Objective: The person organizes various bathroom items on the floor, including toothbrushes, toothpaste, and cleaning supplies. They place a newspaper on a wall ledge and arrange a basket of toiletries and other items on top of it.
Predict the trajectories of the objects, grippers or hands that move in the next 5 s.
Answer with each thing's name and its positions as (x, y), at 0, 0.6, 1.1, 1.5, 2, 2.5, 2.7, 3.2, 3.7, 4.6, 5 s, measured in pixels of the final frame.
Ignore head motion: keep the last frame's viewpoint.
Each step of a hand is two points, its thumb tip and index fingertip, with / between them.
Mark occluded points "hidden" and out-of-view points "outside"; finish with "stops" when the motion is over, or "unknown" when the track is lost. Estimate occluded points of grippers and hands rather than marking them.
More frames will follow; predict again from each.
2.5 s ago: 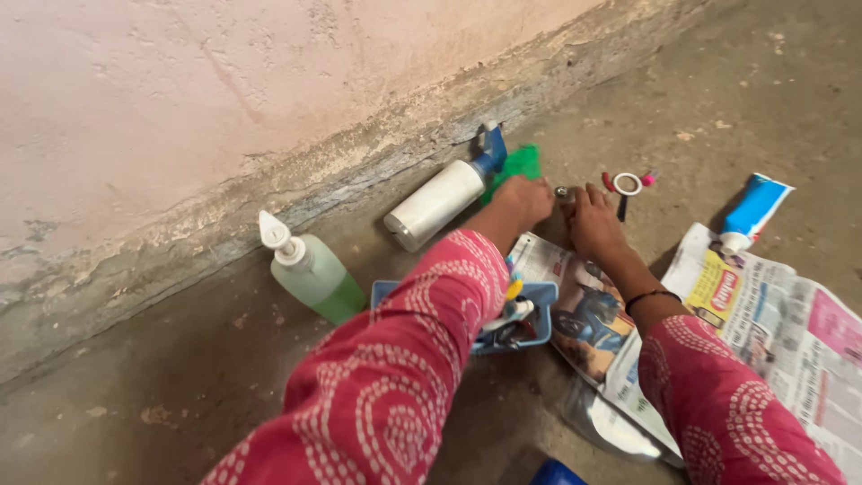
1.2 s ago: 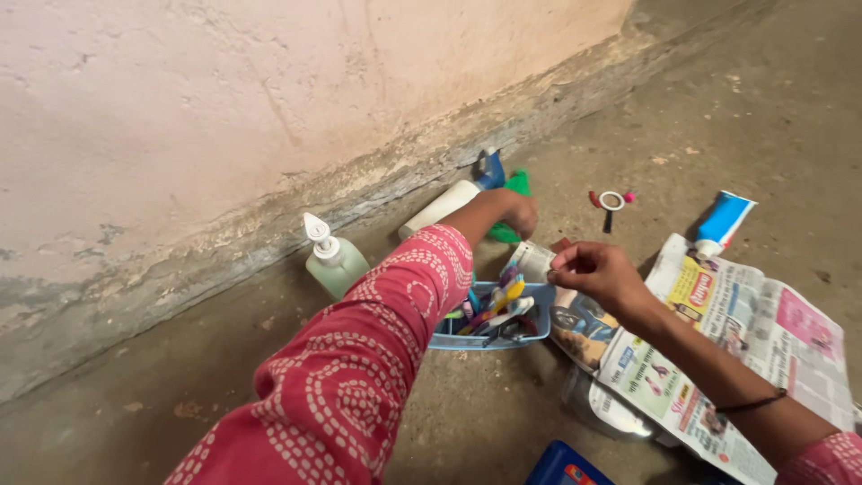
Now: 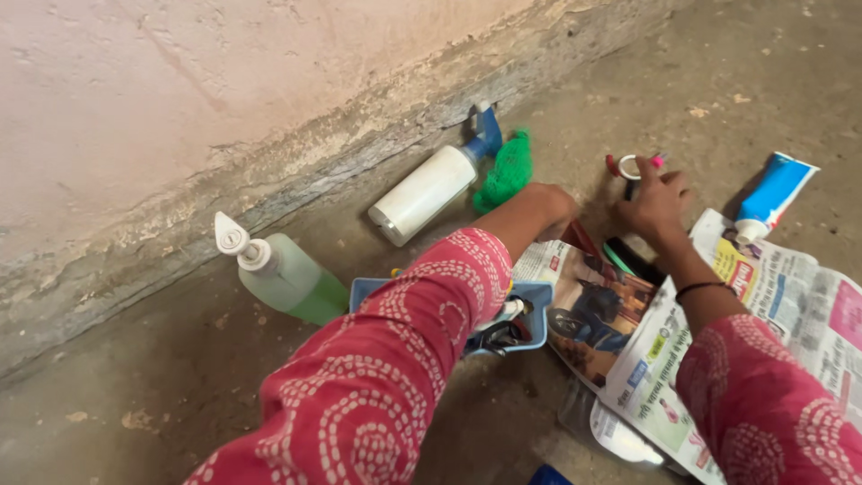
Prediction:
small black clip: (629, 190) (629, 190) (629, 190) (629, 190) (629, 190) (610, 203) (602, 208) (584, 220) hidden hidden hidden
left hand: (532, 233)/(545, 231) (533, 223)/(546, 221) (546, 238)/(550, 215) (556, 237)/(555, 212) (550, 238)/(544, 232) (533, 260)/(545, 242) (535, 258)/(560, 234) (538, 232)/(537, 222) (537, 223)/(545, 216) (562, 210)/(580, 184) (561, 204)/(558, 191)
right hand: (618, 203)/(641, 163) (597, 216)/(602, 213) (540, 295)/(540, 292) (554, 287)/(555, 283) (608, 217)/(615, 215) (614, 214)/(621, 198) (615, 206)/(611, 194) (585, 232)/(578, 210) (532, 260)/(532, 245) (609, 174)/(635, 119) (595, 184)/(609, 144)

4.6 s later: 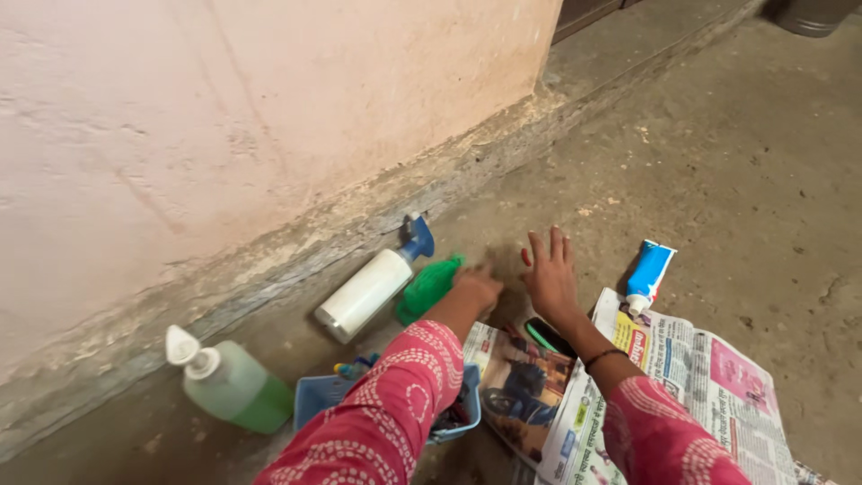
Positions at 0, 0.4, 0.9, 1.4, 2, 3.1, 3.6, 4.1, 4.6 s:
small pink pin: (545, 266) (545, 266) (545, 266) (545, 266) (545, 266) (536, 242) (522, 274) (498, 326) (472, 374)
left hand: (491, 308)/(503, 284) (490, 302)/(486, 290) (465, 310)/(500, 285) (498, 309)/(505, 309) (476, 302)/(480, 290) (433, 325)/(475, 300) (435, 304)/(450, 294) (436, 285)/(456, 267) (454, 294)/(470, 273)
right hand: (523, 276)/(532, 233) (515, 282)/(520, 249) (517, 292)/(521, 287) (510, 305)/(503, 306) (488, 337)/(473, 323) (508, 296)/(508, 242) (505, 292)/(494, 278) (500, 332)/(492, 314) (471, 379)/(466, 363)

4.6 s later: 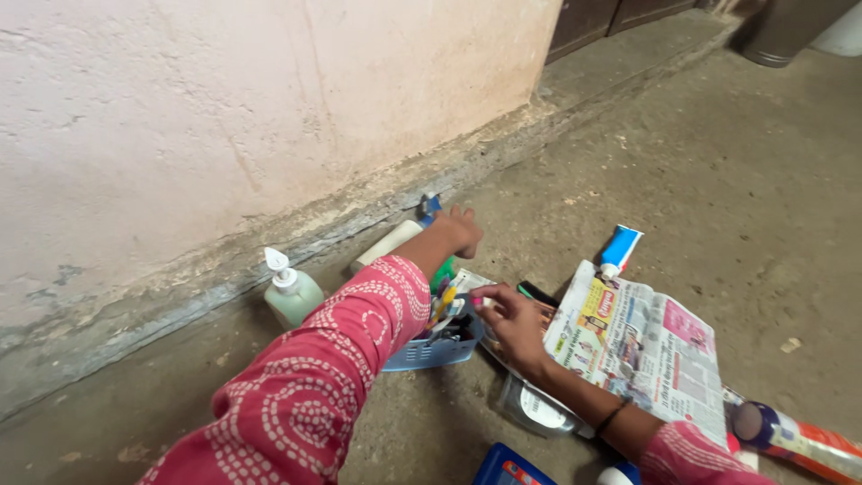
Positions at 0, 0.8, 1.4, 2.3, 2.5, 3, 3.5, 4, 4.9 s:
small pink pin: (478, 302) hidden hidden hidden hidden (477, 330) stops
Colgate toothpaste tube: (620, 249) (620, 249) (627, 246) (620, 247) (602, 233) (554, 189) (377, 252) (372, 309) (363, 335)
left hand: (460, 254)/(472, 240) (557, 275)/(561, 264) (563, 306)/(582, 276) (573, 303)/(574, 264) (563, 284)/(581, 242) (552, 205)/(557, 192) (402, 237)/(384, 237) (395, 300)/(389, 283) (369, 356)/(393, 324)
right hand: (476, 307)/(472, 296) (605, 290)/(626, 280) (591, 283)/(610, 249) (593, 275)/(612, 272) (594, 258)/(608, 258) (560, 202)/(572, 187) (410, 246)/(405, 245) (408, 292)/(397, 286) (429, 278)/(424, 272)

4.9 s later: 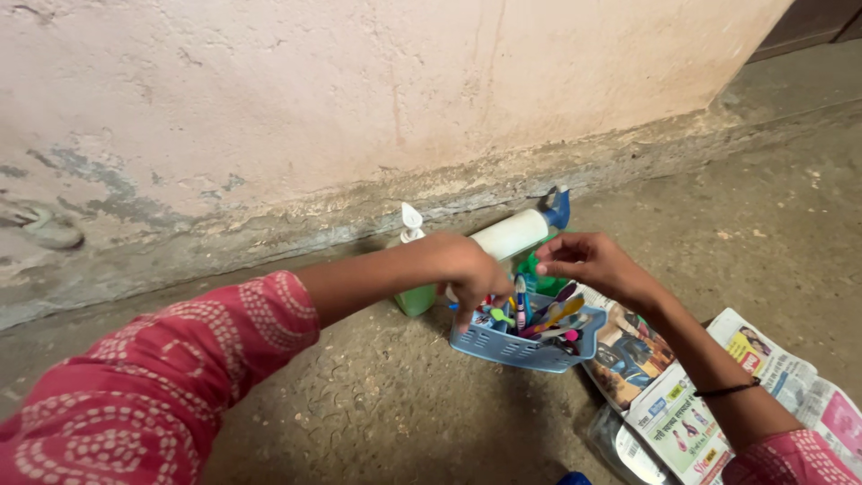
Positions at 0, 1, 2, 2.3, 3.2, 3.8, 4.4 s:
Colgate toothpaste tube: (474, 307) (509, 293) stops
green mesh scrubber: (541, 275) (538, 274) (613, 263) (619, 327) (600, 318) (574, 343) hidden
left hand: (461, 328)/(490, 304) (560, 265)/(552, 258) (631, 245)/(648, 221) (630, 317)/(638, 303) (570, 341)/(570, 339) (575, 343)/(584, 330) (592, 369)/(603, 349)
right hand: (544, 270)/(538, 262) (542, 283)/(550, 256) (631, 272)/(648, 262) (627, 336)/(652, 332) (583, 357)/(588, 351) (597, 355)/(583, 343) (582, 345)/(590, 332)

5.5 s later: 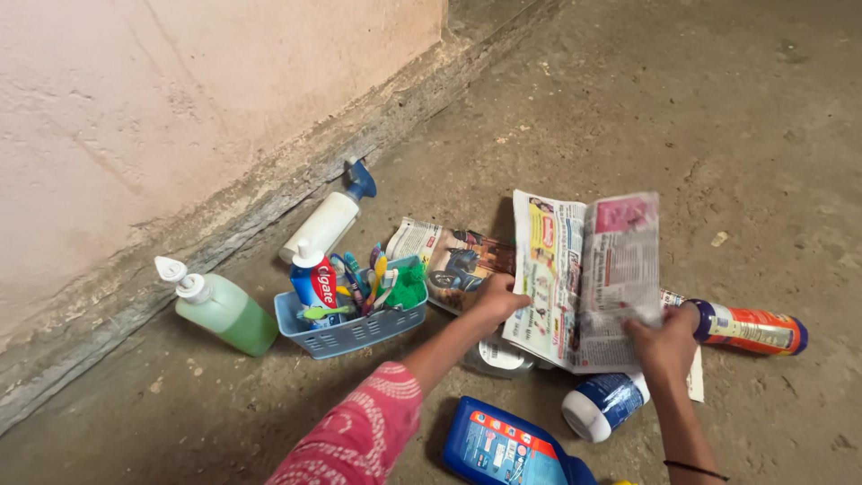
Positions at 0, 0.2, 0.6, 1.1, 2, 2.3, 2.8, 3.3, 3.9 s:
newspaper with blue Pan Bahar advert: (583, 280) (567, 280) (553, 297) (523, 269) outside hidden hidden hidden hidden
left hand: (533, 301)/(529, 289) (522, 297)/(526, 291) (525, 317)/(527, 304) (520, 307)/(494, 259) (300, 108)/(289, 107) outside unknown
right hand: (627, 321)/(659, 317) (589, 309)/(603, 291) (508, 351)/(515, 330) (567, 322)/(547, 314) (515, 183)/(514, 161) (536, 58)/(503, 76) outside unknown

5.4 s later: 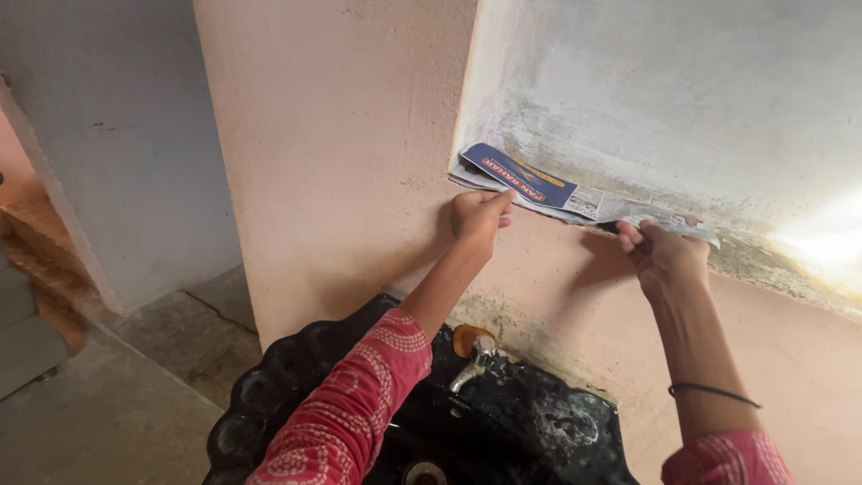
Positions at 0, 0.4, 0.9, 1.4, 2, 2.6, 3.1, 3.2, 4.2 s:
newspaper with blue Pan Bahar advert: (572, 202) (603, 211) (663, 213) (663, 213) hidden hidden hidden hidden hidden
left hand: (513, 190)/(508, 203) (550, 231)/(527, 196) (573, 245)/(558, 191) (676, 359)/(635, 293) outside outside outside outside outside
right hand: (647, 223)/(653, 221) (636, 226)/(637, 264) (571, 269)/(620, 233) (678, 345)/(755, 325) outside outside outside outside outside

